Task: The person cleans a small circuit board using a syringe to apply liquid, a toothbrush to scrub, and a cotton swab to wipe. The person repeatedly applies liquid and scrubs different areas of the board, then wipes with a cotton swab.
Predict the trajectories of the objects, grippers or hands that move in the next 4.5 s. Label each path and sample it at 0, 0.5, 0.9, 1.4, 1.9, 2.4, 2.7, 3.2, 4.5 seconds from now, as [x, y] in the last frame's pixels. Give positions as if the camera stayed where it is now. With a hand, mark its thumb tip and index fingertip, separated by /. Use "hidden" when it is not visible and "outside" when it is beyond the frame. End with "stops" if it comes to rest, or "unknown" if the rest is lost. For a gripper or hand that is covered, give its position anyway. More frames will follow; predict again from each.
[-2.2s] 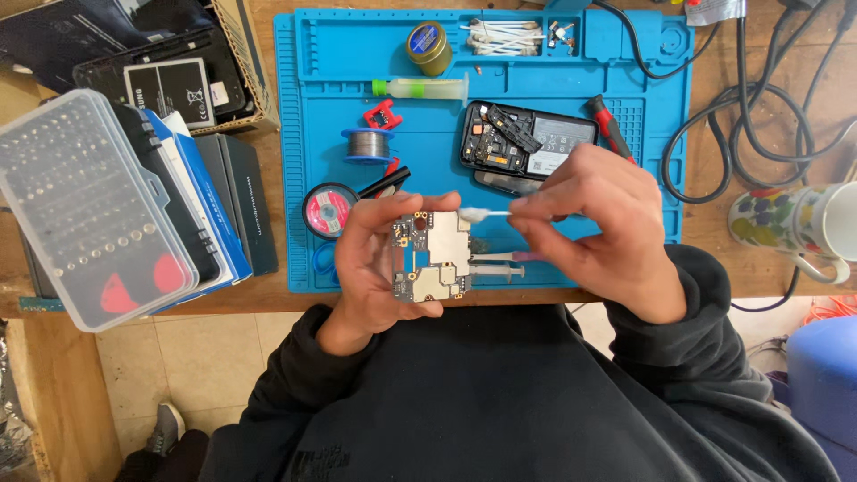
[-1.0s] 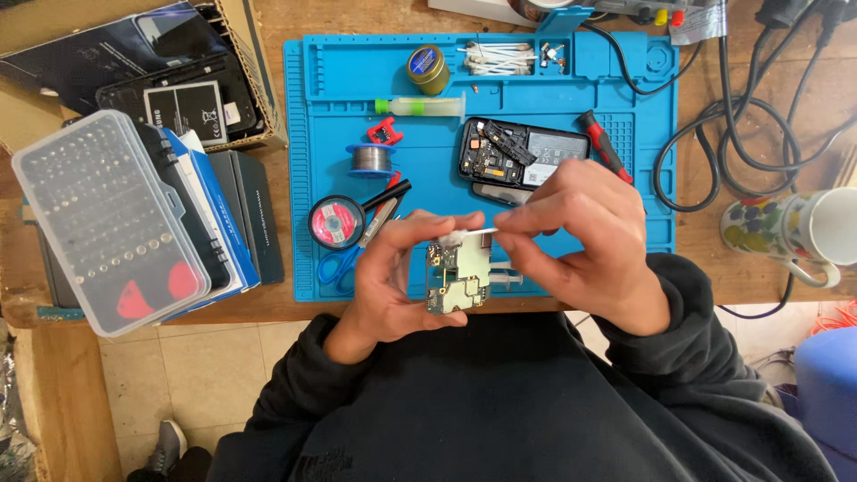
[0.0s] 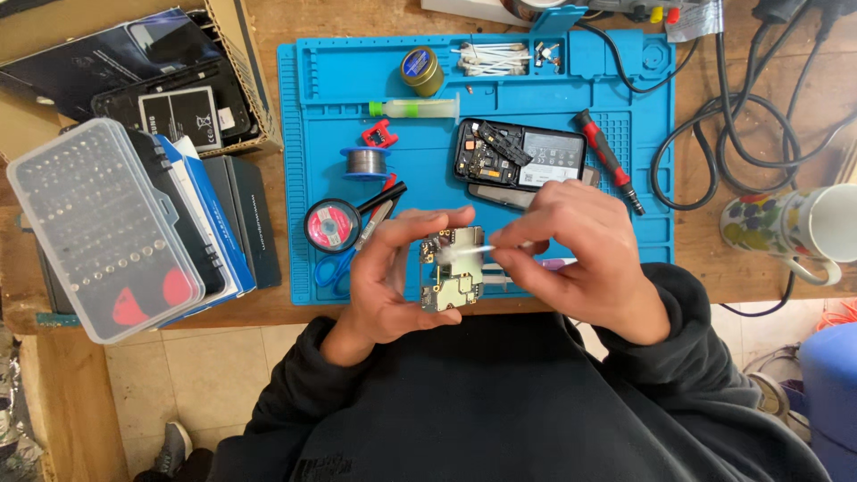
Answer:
small circuit board: [451, 269] [444, 274] [454, 274] [466, 270] [462, 277] [448, 277] [445, 277] [427, 241] [447, 255]
white cotton swab: [471, 250] [504, 228] [498, 226] [488, 222] stops
pink and white toothbrush: [546, 265] [546, 265] [546, 265] [546, 265] [546, 265] [546, 265] [533, 265] [517, 264] [496, 272]
left hand: [458, 320]/[441, 221] [445, 327]/[446, 216] [463, 320]/[457, 223] [482, 311]/[471, 221] [464, 325]/[455, 206] [443, 315]/[428, 196] [439, 325]/[450, 219] [430, 283]/[413, 189] [470, 315]/[440, 208]
right hand: [494, 247]/[502, 242] [518, 227]/[524, 234] [466, 257]/[475, 241] [489, 249]/[501, 258] [521, 193]/[495, 189] [492, 208]/[499, 208] [472, 264]/[499, 242] [524, 268]/[542, 250] [518, 287]/[514, 272]

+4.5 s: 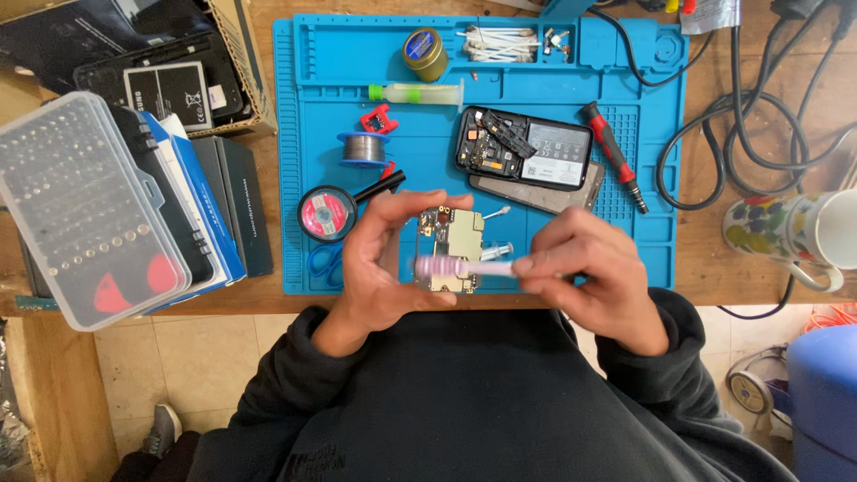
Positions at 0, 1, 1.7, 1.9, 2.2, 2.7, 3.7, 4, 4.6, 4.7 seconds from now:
small circuit board: [449, 249] [454, 266] [430, 248] [449, 271] [440, 232] [460, 247] [465, 252] [457, 250] [444, 247] [445, 249]
pink and white toothbrush: [498, 268] [511, 237] [516, 284] [614, 166] [541, 227] [532, 224] [513, 276] [524, 245] [539, 273] [535, 279]
left hand: [470, 311]/[443, 199] [458, 321]/[445, 209] [442, 315]/[420, 194] [437, 321]/[448, 214] [440, 292]/[443, 171] [457, 307]/[449, 190] [465, 319]/[460, 200] [459, 313]/[452, 196] [447, 311]/[437, 192] [445, 313]/[439, 190]
right hand: [521, 284]/[516, 268] [531, 252]/[533, 242] [531, 290]/[535, 280] [621, 211]/[642, 186] [560, 247]/[561, 222] [552, 241]/[554, 229] [541, 287]/[534, 272] [549, 262]/[545, 247] [562, 289]/[556, 275] [558, 291]/[551, 279]

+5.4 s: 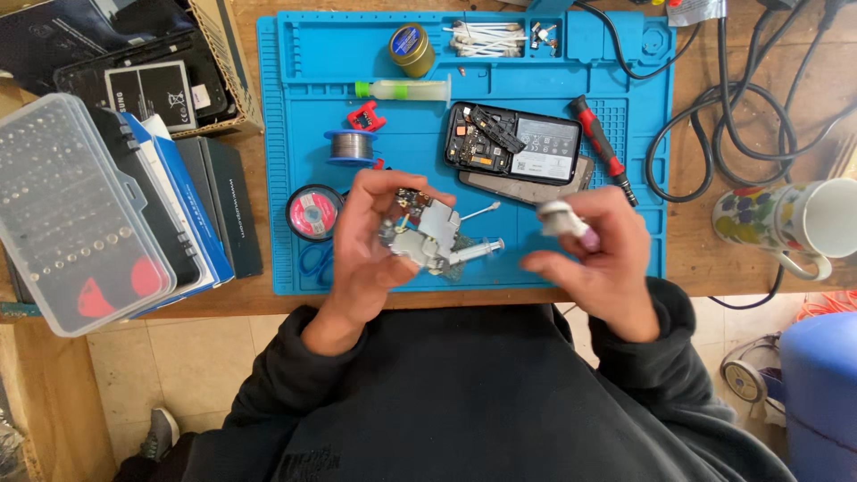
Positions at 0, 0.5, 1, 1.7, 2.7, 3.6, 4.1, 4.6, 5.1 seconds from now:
small circuit board: [420, 230] [447, 250] [434, 259] [425, 266] [427, 271] [411, 260] [324, 220] [472, 328] [434, 348]
pink and white toothbrush: [572, 226] [510, 186] [515, 203] [474, 262] [503, 224] [487, 263] [542, 244] [523, 235] hidden
left hand: [415, 278]/[418, 184] [469, 307]/[454, 203] [451, 326]/[432, 211] [448, 338]/[430, 218] [430, 340]/[442, 221] [377, 325]/[439, 213] [301, 277]/[338, 173] [476, 386]/[495, 285] [437, 407]/[451, 305]
right hand: [523, 256]/[548, 213] [481, 226]/[488, 239] [527, 238]/[498, 220] [509, 275]/[490, 245] [534, 225]/[518, 203] [517, 262]/[501, 243] [555, 247]/[562, 244] [512, 245]/[525, 240] [387, 226]/[386, 226]

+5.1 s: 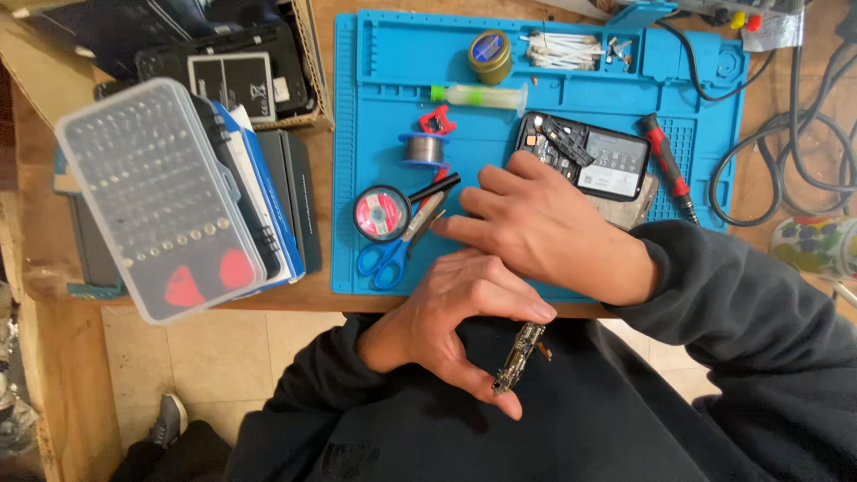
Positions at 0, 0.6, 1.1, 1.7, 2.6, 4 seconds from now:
small circuit board: [520, 356] [492, 355] [471, 336] [436, 260] [490, 265] [508, 272]
black curved tweezers: [427, 221] [420, 225] [422, 203] [629, 140] [604, 243] [578, 264]
left hand: [520, 416]/[540, 315] [501, 420]/[507, 306] [485, 399]/[479, 285] [465, 306]/[420, 214] [511, 326]/[478, 216] [530, 334]/[504, 227]
right hand: [453, 228]/[451, 228] [447, 203]/[459, 211] [454, 221]/[463, 210] [643, 164]/[641, 132] [631, 248]/[642, 227] [569, 261]/[553, 276]

